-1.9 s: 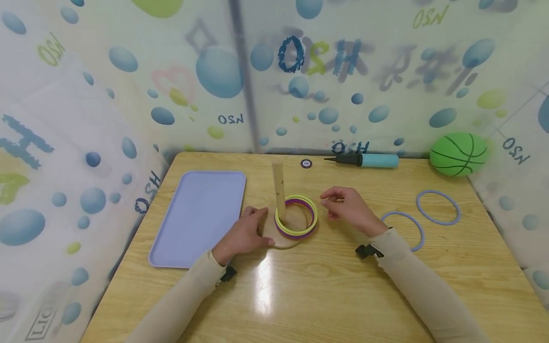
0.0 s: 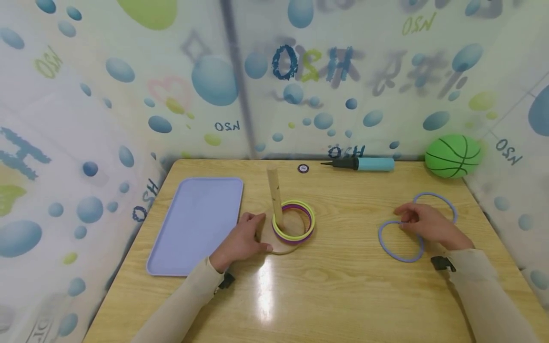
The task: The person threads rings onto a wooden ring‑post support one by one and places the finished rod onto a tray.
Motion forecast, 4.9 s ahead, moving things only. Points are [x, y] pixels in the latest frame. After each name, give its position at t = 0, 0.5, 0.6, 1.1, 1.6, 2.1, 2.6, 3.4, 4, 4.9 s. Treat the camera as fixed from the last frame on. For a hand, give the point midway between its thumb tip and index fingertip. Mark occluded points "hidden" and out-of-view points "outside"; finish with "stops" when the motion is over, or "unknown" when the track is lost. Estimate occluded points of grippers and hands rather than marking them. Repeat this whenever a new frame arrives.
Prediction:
blue plastic ring: [401, 241] [393, 240] [392, 240] [379, 232] [364, 225] [350, 214] [322, 196] [279, 183] [286, 202] [294, 218]
right hand: [392, 218] [392, 222] [391, 222] [384, 216] [372, 210] [361, 199] [337, 182] [295, 172] [299, 190] [304, 205]

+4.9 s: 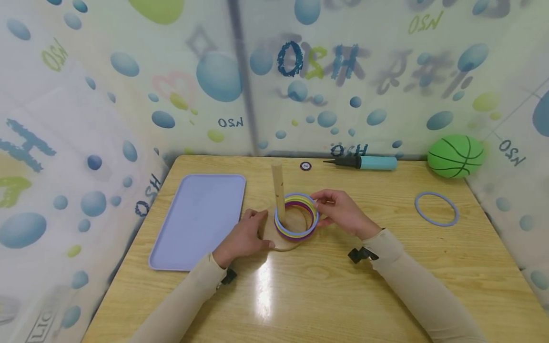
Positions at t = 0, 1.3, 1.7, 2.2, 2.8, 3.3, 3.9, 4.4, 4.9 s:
blue plastic ring: [437, 209] [437, 209] [437, 209] [437, 209] [437, 209] [437, 209] [428, 223] [419, 215] [409, 209]
right hand: [307, 202] [336, 204] [365, 201] [413, 194] [446, 188] [442, 198] [432, 208] [427, 207] [419, 203]

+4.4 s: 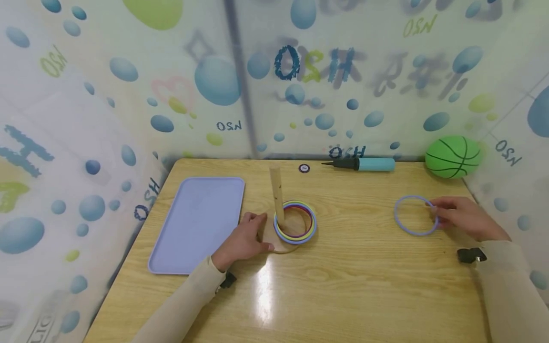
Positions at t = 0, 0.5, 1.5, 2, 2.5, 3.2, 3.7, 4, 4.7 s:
blue plastic ring: [417, 215] [406, 210] [380, 197] [348, 180] [299, 173] [281, 193] [288, 211] [290, 216] [289, 219]
right hand: [425, 208] [417, 203] [399, 186] [374, 165] [326, 157] [302, 180] [304, 198] [305, 202] [304, 206]

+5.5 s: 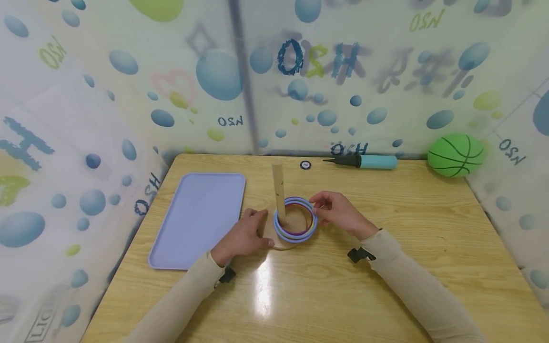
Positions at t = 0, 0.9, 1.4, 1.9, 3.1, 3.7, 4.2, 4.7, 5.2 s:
blue plastic ring: [296, 222] [296, 222] [296, 222] [296, 222] [278, 224] [265, 214] [235, 212] [203, 214] [181, 213]
blue plastic ring: [295, 218] [295, 218] [295, 218] [295, 218] [278, 222] [265, 213] [235, 210] [203, 212] [181, 212]
wooden ring post with yellow and purple rings: [281, 213] [281, 213] [281, 213] [281, 213] [280, 212] [264, 203] [238, 197] [208, 201] [191, 203]
left hand: [265, 225] [239, 225] [193, 212] [166, 216] [160, 221] stops
right hand: [306, 207] [296, 202] [282, 194] [275, 196] [271, 197] [252, 185] [223, 175] [185, 177] [164, 181]

